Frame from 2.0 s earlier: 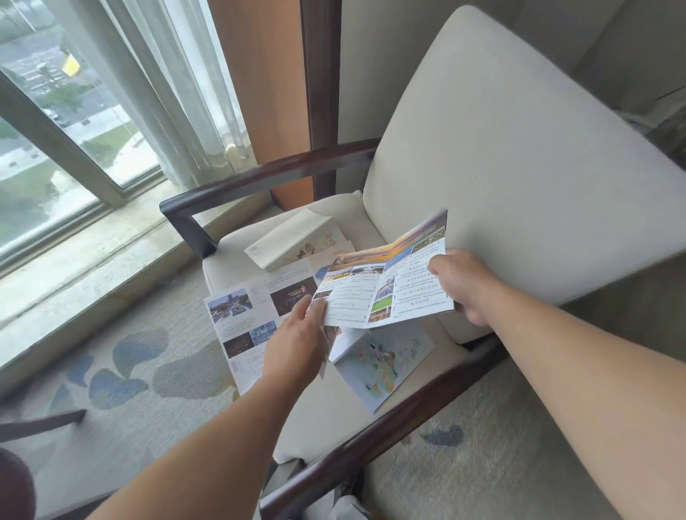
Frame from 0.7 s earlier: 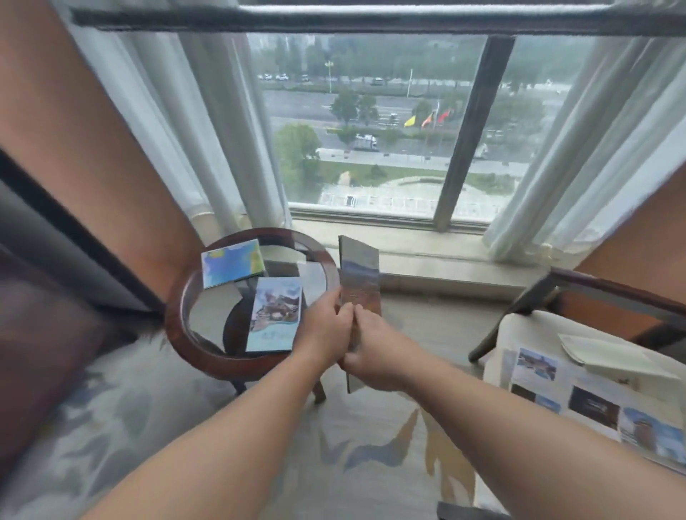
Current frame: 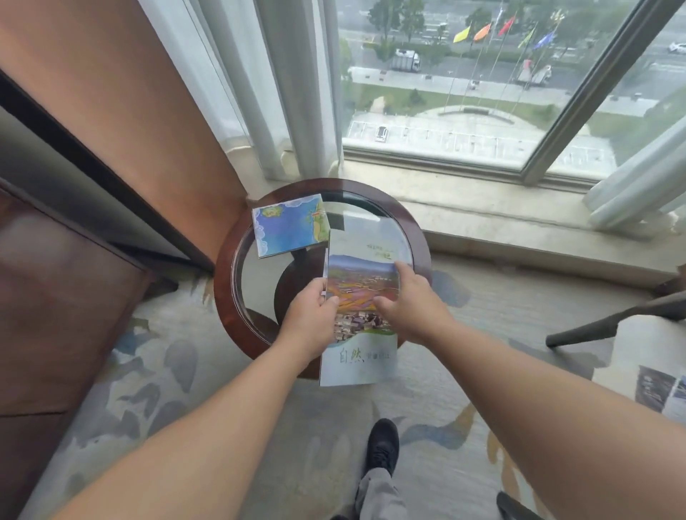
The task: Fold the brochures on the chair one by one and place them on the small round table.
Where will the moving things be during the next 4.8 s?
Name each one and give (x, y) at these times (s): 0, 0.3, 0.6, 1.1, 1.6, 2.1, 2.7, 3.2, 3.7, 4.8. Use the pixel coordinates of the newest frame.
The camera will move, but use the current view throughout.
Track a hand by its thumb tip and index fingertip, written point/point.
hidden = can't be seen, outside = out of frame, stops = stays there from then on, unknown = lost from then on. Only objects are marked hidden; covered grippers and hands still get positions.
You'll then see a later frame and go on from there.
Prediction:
brochure with colorful fields cover: (360, 300) (349, 285) (345, 285) (345, 286) (345, 285) (349, 282) (349, 282) (349, 283) (351, 286) (456, 325)
left hand: (334, 296)/(347, 292) (329, 282)/(330, 281) (330, 286)/(319, 276) (333, 290)/(324, 281) (337, 286)/(323, 260) (372, 281)/(349, 254) (374, 316)/(354, 276) (390, 335)/(366, 292) (370, 319)/(346, 278) outside
right hand: (374, 295)/(394, 259) (369, 286)/(377, 255) (364, 289)/(371, 261) (366, 296)/(371, 272) (362, 298)/(371, 261) (367, 313)/(365, 249) (367, 310)/(365, 247) (370, 305)/(365, 246) (367, 313)/(366, 246) outside

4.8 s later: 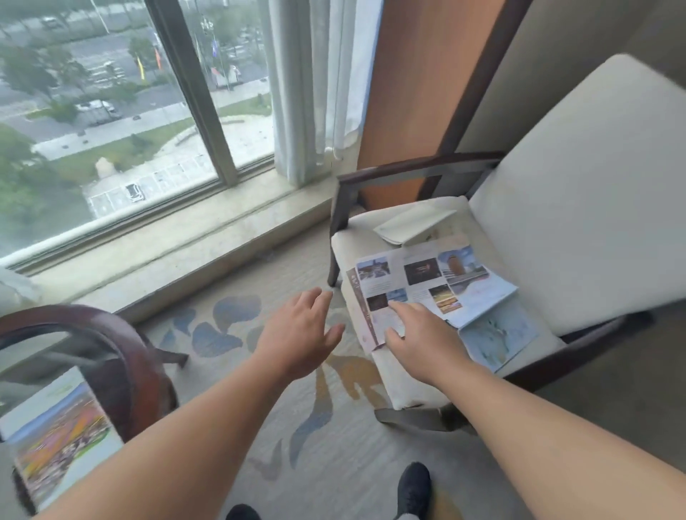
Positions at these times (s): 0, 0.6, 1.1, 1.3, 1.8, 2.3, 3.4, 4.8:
brochure with brown jar cover: (418, 284) (418, 284) (418, 284) (404, 306) (406, 306) (407, 305) (409, 252) (433, 204)
left hand: (343, 319)/(330, 286) (418, 299)/(405, 283) (389, 296)/(372, 285) (376, 297)/(358, 298) (369, 289)/(370, 296) (378, 277)/(379, 277) (384, 219)/(390, 217) (437, 111)/(451, 105)
right hand: (388, 323)/(387, 299) (479, 300)/(473, 287) (461, 291)/(455, 282) (459, 298)/(453, 286) (457, 309)/(449, 294) (447, 320)/(450, 286) (496, 253)/(481, 226) (544, 96)/(540, 104)

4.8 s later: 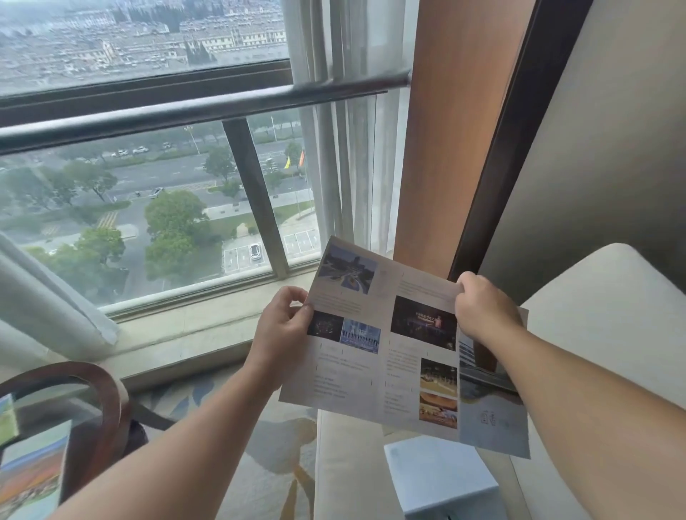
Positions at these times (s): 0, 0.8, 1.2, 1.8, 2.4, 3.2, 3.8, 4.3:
brochure with brown jar cover: (407, 352) (410, 347) (408, 350) (402, 332) (393, 298) (355, 293) (336, 277) (343, 285)
left hand: (308, 306)/(313, 307) (306, 298)/(309, 301) (299, 295)/(302, 298) (293, 288)/(295, 292) (280, 276)/(283, 277) (295, 272)/(296, 272) (314, 271)/(316, 271) (311, 274)/(315, 270)
right hand: (466, 291)/(460, 299) (479, 285)/(476, 295) (483, 300)/(472, 311) (468, 282)/(466, 269) (448, 354)/(437, 311) (398, 331)/(397, 277) (320, 344)/(327, 283) (354, 290)/(372, 260)

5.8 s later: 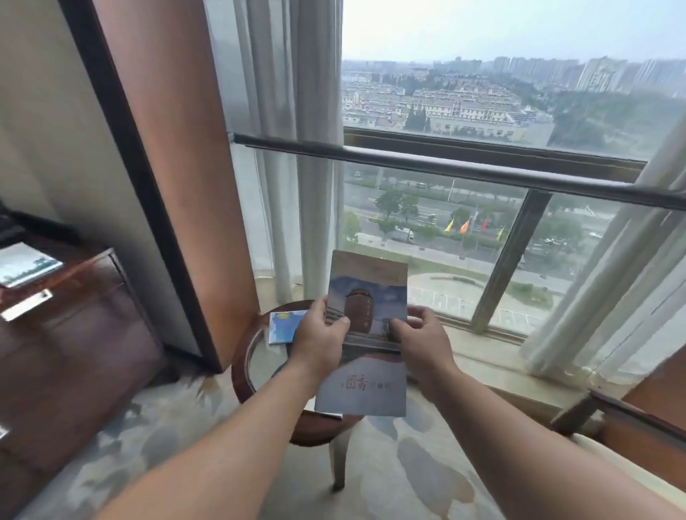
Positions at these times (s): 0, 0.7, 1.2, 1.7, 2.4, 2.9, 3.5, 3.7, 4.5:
brochure with brown jar cover: (364, 335) (329, 328) (320, 357) (325, 361) (324, 360) (326, 365) stops
left hand: (344, 318)/(349, 308) (307, 324)/(312, 315) (302, 360)/(306, 355) (311, 363)/(312, 362) (316, 365)/(315, 349) (343, 385)/(335, 356) (352, 396)/(338, 362) (340, 396)/(332, 368) (324, 395)/(316, 365)
right hand: (390, 318)/(397, 311) (354, 328)/(351, 323) (345, 365)/(345, 355) (347, 371)/(349, 363) (335, 367)/(341, 346) (335, 378)/(341, 348) (343, 370)/(341, 348) (335, 375)/(342, 348) (335, 376)/(343, 348)

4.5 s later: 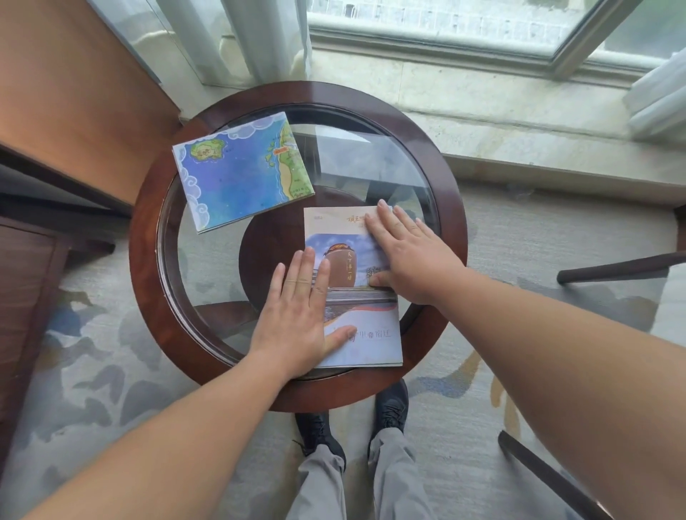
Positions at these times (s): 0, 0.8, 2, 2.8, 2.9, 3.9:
brochure with brown jar cover: (352, 286) (400, 318) hidden hidden hidden hidden
left hand: (352, 322)/(319, 258) (603, 364)/(594, 266) outside outside outside outside
right hand: (365, 271)/(370, 206) (655, 422)/(681, 347) outside outside outside outside

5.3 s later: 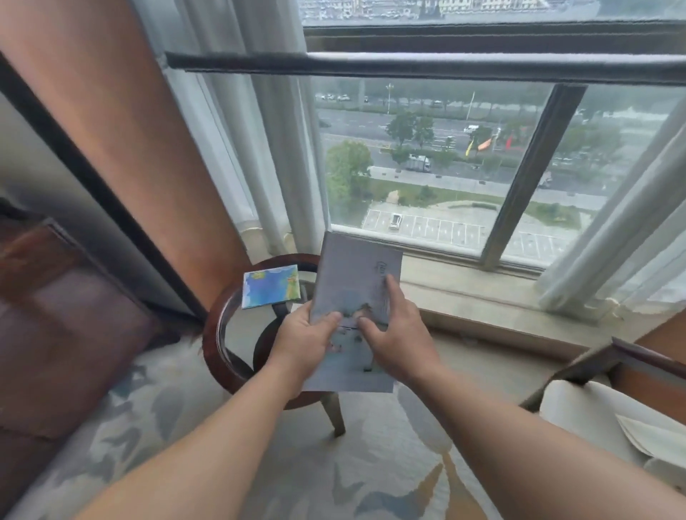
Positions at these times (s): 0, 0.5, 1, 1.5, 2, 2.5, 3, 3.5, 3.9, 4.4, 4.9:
pale blue illustrated brochure: (354, 313) (292, 329) (304, 342) (305, 345) (307, 346) (309, 350) (307, 349) (307, 350) (301, 346) (301, 346) hidden
left hand: (338, 313)/(340, 303) (278, 322)/(282, 318) (291, 333)/(292, 332) (289, 337)/(280, 331) (298, 342)/(281, 318) (318, 329)/(315, 307) (323, 348)/(316, 326) (318, 354)/(312, 329) (340, 343)/(341, 321) (539, 398)/(537, 368) outside
right hand: (357, 313)/(389, 269) (307, 321)/(331, 293) (308, 337)/(326, 316) (304, 347)/(320, 326) (308, 360)/(319, 327) (312, 360)/(325, 312) (318, 365)/(324, 312) (318, 367)/(324, 312) (341, 347)/(351, 319) (548, 416)/(562, 385) outside

